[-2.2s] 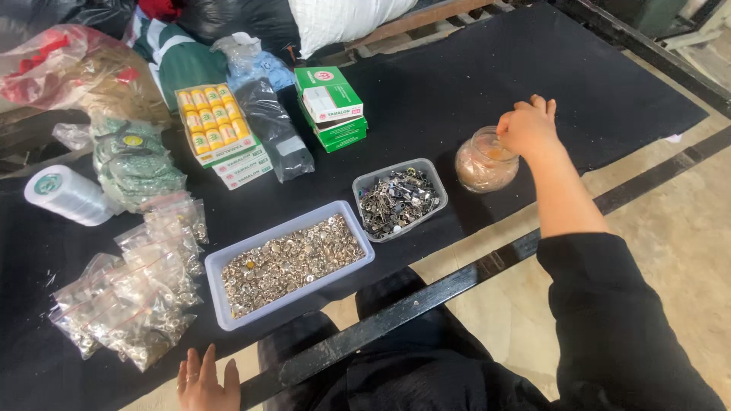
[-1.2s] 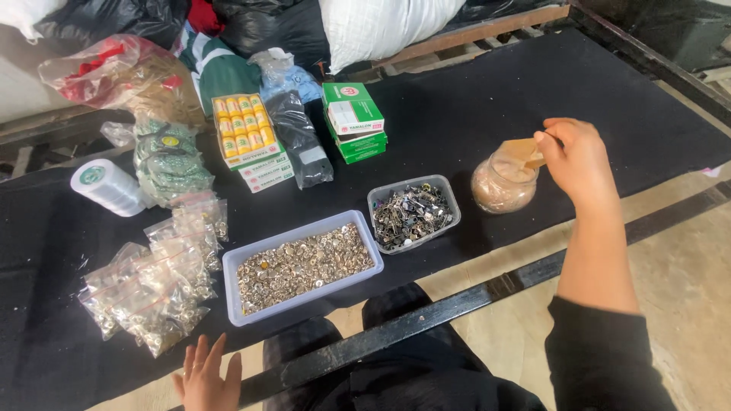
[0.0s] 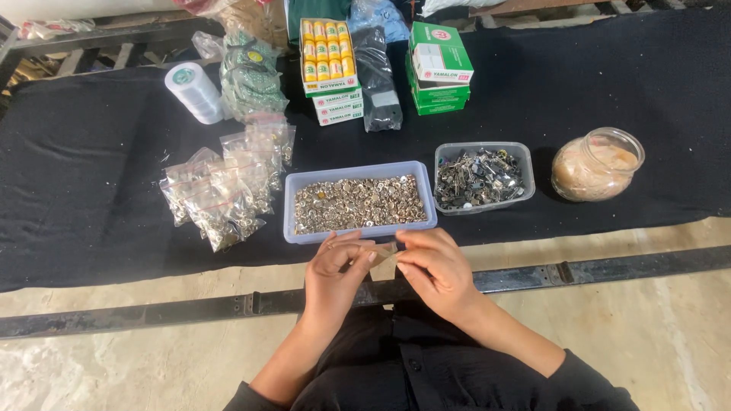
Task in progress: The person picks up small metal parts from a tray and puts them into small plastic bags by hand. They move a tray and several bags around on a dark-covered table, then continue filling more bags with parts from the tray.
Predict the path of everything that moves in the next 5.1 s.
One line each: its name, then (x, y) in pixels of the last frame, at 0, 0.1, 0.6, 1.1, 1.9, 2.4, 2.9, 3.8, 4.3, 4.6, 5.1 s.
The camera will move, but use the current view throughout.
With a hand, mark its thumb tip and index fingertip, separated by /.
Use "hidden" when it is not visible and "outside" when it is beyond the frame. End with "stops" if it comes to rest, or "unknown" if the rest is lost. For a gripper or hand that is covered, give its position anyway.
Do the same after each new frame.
small amber plastic bag: (383, 252) (382, 253) (386, 289) (385, 309) (382, 343) (312, 272) (312, 214) (333, 210) (342, 195) (345, 186) (344, 187)
left hand: (377, 253)/(375, 259) (377, 255)/(374, 259) (389, 297)/(391, 282) (406, 330)/(410, 302) (384, 361)/(394, 344) (319, 297)/(309, 241) (328, 221)/(303, 186) (351, 222)/(330, 181) (359, 201)/(338, 169) (364, 191)/(341, 163) (364, 194)/(340, 167)
right hand: (398, 261)/(396, 257) (394, 263)/(389, 258) (399, 300)/(389, 290) (413, 341)/(414, 340) (394, 380)/(411, 369) (359, 229)/(333, 196) (373, 225)/(346, 204) (373, 204)/(368, 195) (357, 170)/(352, 160) (353, 165)/(347, 156) (351, 168)/(344, 159)

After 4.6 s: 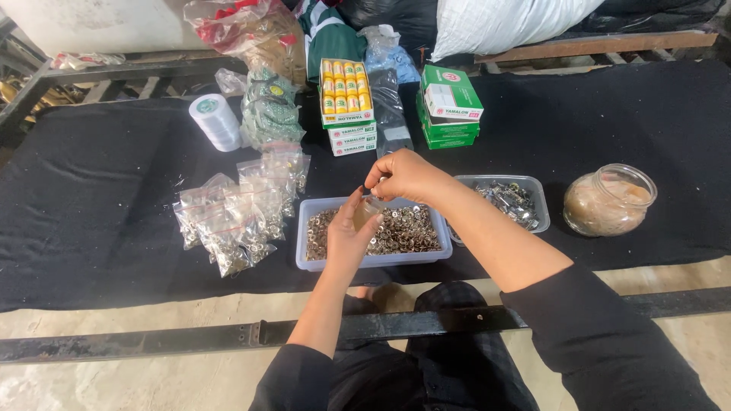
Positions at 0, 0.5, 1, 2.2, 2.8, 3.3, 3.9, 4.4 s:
right hand: (375, 193)/(369, 184) (372, 195)/(365, 187) (372, 195)/(363, 189) (386, 195)/(371, 190) (396, 248)/(380, 234) (402, 224)/(394, 221) (391, 189)/(382, 181) (372, 197)/(361, 191)

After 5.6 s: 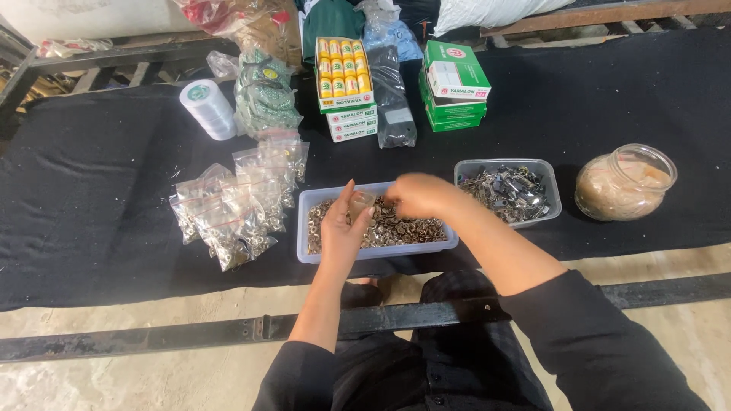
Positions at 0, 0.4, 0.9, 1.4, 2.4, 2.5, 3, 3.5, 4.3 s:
small amber plastic bag: (360, 205) (359, 206) (360, 205) (362, 206) (362, 209) (361, 207) (342, 202) (351, 208) (364, 206)
left hand: (372, 211)/(351, 183) (371, 211)/(351, 182) (373, 212)/(353, 182) (375, 214)/(355, 183) (376, 213)/(361, 192) (374, 212)/(354, 187) (324, 191)/(319, 174) (355, 206)/(342, 181) (375, 217)/(359, 189)
right hand: (400, 210)/(387, 207) (403, 222)/(396, 216) (392, 189)/(386, 183) (394, 189)/(384, 178) (370, 188)/(353, 199) (374, 187)/(353, 190) (401, 232)/(385, 218) (408, 216)/(395, 211) (380, 190)/(367, 182)

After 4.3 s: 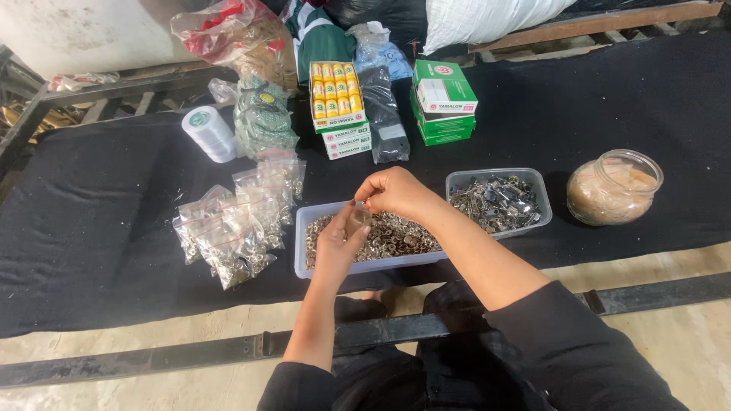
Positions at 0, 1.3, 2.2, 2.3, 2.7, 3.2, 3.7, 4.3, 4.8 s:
small amber plastic bag: (358, 220) (364, 217) (185, 263) (161, 261) (186, 266) (187, 259) stops
left hand: (368, 230)/(352, 204) (372, 235)/(371, 225) (186, 275)/(196, 266) (161, 268)/(172, 261) (174, 251)/(181, 247) (206, 273)/(178, 252) (284, 295)/(247, 271) (281, 298)/(239, 275) (393, 283)/(374, 221)
right hand: (372, 204)/(358, 197) (367, 207)/(366, 208) (441, 266)/(435, 245) (460, 275)/(453, 261) (464, 296)/(453, 283) (455, 285)/(447, 275) (597, 191)/(606, 191) (619, 154)/(620, 152) (517, 204)/(512, 202)

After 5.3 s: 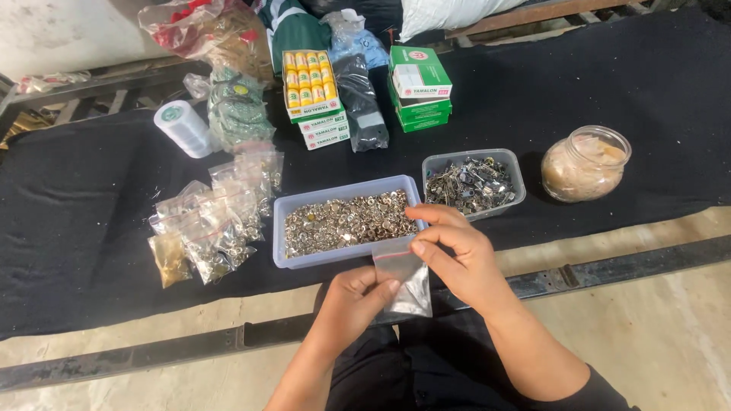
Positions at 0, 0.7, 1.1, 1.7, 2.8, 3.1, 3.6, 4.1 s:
small clear zip bag: (403, 281) (373, 276) (388, 284) hidden (343, 321) stops
left hand: (392, 290)/(401, 288) (377, 278)/(373, 271) (389, 304)/(386, 292) (405, 351)/(407, 308) (345, 334)/(354, 304) (329, 328)/(338, 296) stops
right hand: (415, 249)/(412, 249) (405, 285)/(393, 267) (400, 306)/(393, 297) (406, 355)/(413, 349) (392, 237)/(383, 237) (393, 241)/(393, 248) (376, 225)/(372, 222) (409, 254)/(408, 248)

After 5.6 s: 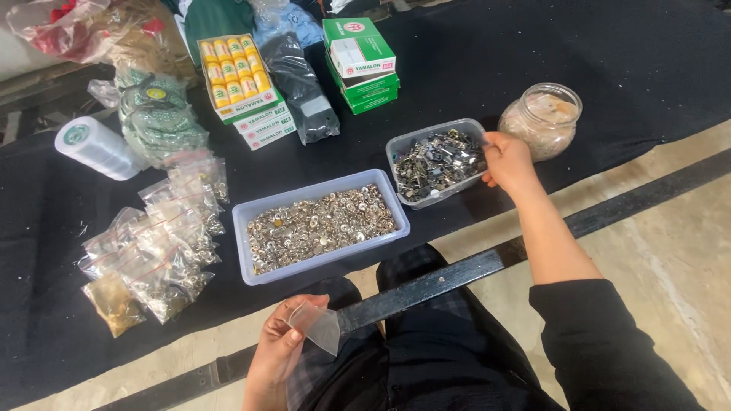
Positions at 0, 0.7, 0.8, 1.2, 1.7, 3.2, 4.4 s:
small clear zip bag: (316, 326) (237, 341) (223, 325) (254, 301) (265, 301) (260, 216) (303, 219)
left hand: (301, 334)/(311, 300) (219, 352)/(223, 319) (197, 335)/(201, 296) (240, 305)/(240, 280) (251, 301)/(251, 279) (273, 224)/(255, 198) (318, 231)/(300, 207)
right hand: (491, 149)/(482, 141) (437, 220)/(433, 221) (417, 229)/(417, 218) (394, 226)/(390, 212) (407, 221)/(402, 207) (341, 232)/(322, 203) (340, 208)/(332, 202)

